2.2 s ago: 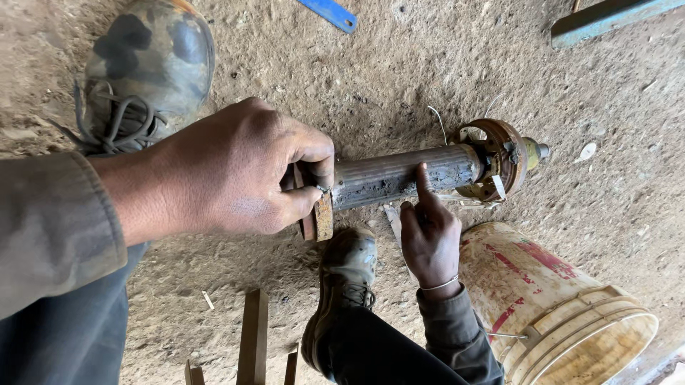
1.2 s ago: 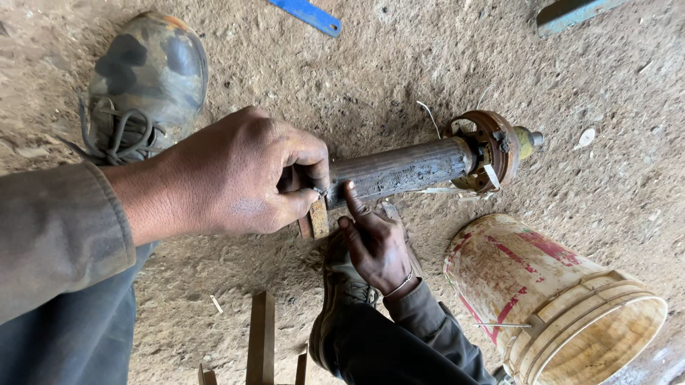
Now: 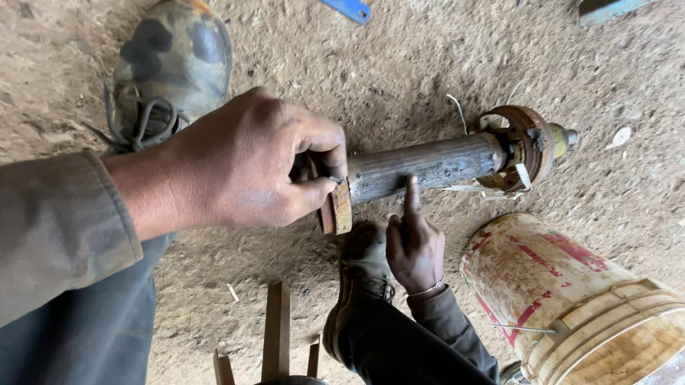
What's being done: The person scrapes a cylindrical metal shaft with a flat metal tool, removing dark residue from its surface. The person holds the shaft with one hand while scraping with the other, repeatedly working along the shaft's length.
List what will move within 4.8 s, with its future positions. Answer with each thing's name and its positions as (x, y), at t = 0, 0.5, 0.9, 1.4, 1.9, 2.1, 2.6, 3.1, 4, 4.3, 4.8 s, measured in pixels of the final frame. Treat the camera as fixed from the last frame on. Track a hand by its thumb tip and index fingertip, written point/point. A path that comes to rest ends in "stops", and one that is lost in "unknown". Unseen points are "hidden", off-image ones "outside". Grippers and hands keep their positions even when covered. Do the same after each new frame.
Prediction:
small lump of dark putty: (336, 180) (344, 183) (331, 180) (335, 180) (340, 181) (341, 180) (335, 184) (327, 181) (329, 179) (334, 178) (325, 154)
left hand: (325, 185)/(328, 179) (330, 184)/(334, 181) (324, 187)/(323, 180) (326, 180)/(327, 176) (327, 183)/(332, 177) (329, 185)/(334, 175) (326, 188)/(328, 178) (316, 184)/(318, 182) (321, 184)/(319, 175) (324, 185)/(321, 175) (342, 219)/(345, 217)
right hand: (394, 219)/(415, 177) (369, 235)/(376, 179) (373, 231)/(380, 184) (367, 229)/(372, 182) (402, 224)/(414, 173) (389, 217)/(414, 173) (352, 237)/(367, 172) (348, 235)/(340, 189) (366, 226)/(383, 186) (349, 234)/(360, 193) (357, 231)/(341, 233)

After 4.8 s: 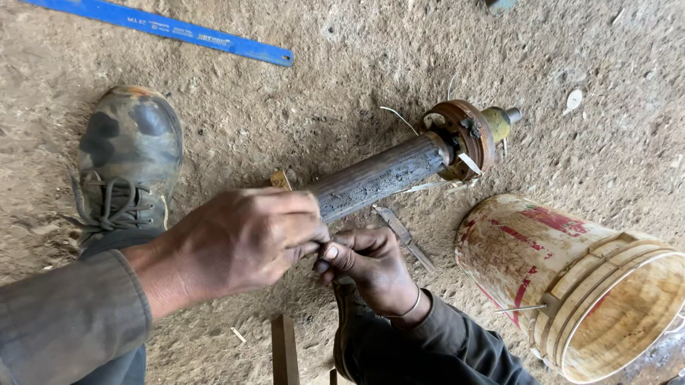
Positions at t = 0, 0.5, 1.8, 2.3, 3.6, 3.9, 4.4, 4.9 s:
small lump of dark putty: (279, 188) (261, 166) (282, 170) (288, 171) (278, 178) (270, 177) stops
left hand: (310, 243)/(312, 241) (261, 178)/(249, 178) (283, 182)/(281, 173) (291, 185)/(283, 178) (279, 190)/(278, 173) (269, 192)/(271, 180) stops
right hand: (332, 250)/(319, 256) (423, 188)/(426, 174) (443, 171)/(446, 169) (422, 172)/(409, 176) (425, 174)/(421, 171) (423, 178)/(419, 174) (423, 174)/(416, 178) (438, 171)/(418, 180)

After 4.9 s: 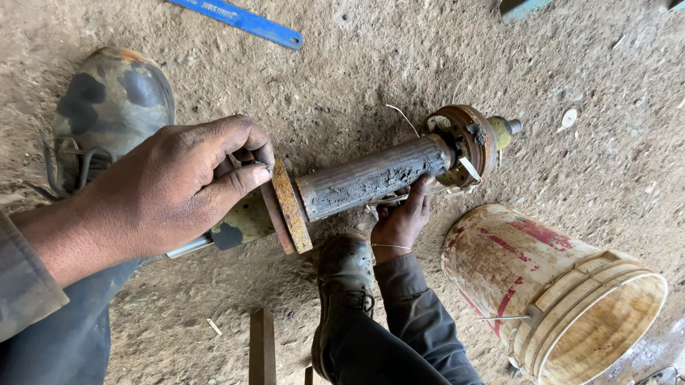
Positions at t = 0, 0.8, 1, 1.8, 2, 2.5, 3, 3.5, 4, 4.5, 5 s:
right hand: (435, 175)/(413, 183) (398, 183)/(397, 182) (404, 183)/(398, 181) (397, 173)/(378, 173) (416, 188)/(389, 172) (408, 177)/(397, 184) (417, 177)/(390, 177) (422, 175)/(402, 187) (428, 173)/(400, 191) (437, 176)/(409, 172) (443, 174)/(410, 172)

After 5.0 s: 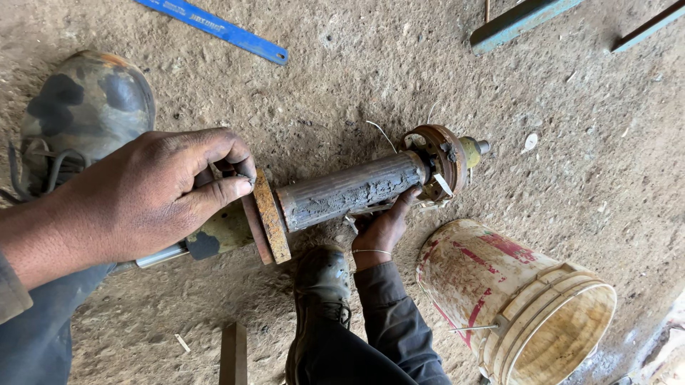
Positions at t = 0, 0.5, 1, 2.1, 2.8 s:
small lump of dark putty: (247, 180) (258, 205) (299, 253) (418, 180) (418, 183)
left hand: (247, 195)/(246, 178) (257, 222)/(256, 210) (299, 254)/(291, 247) (286, 250)/(278, 225) (261, 235)/(264, 223)
right hand: (418, 189)/(387, 187) (379, 229)/(368, 218) (306, 258)/(293, 260) (413, 196)/(410, 182) (417, 192)/(421, 183)

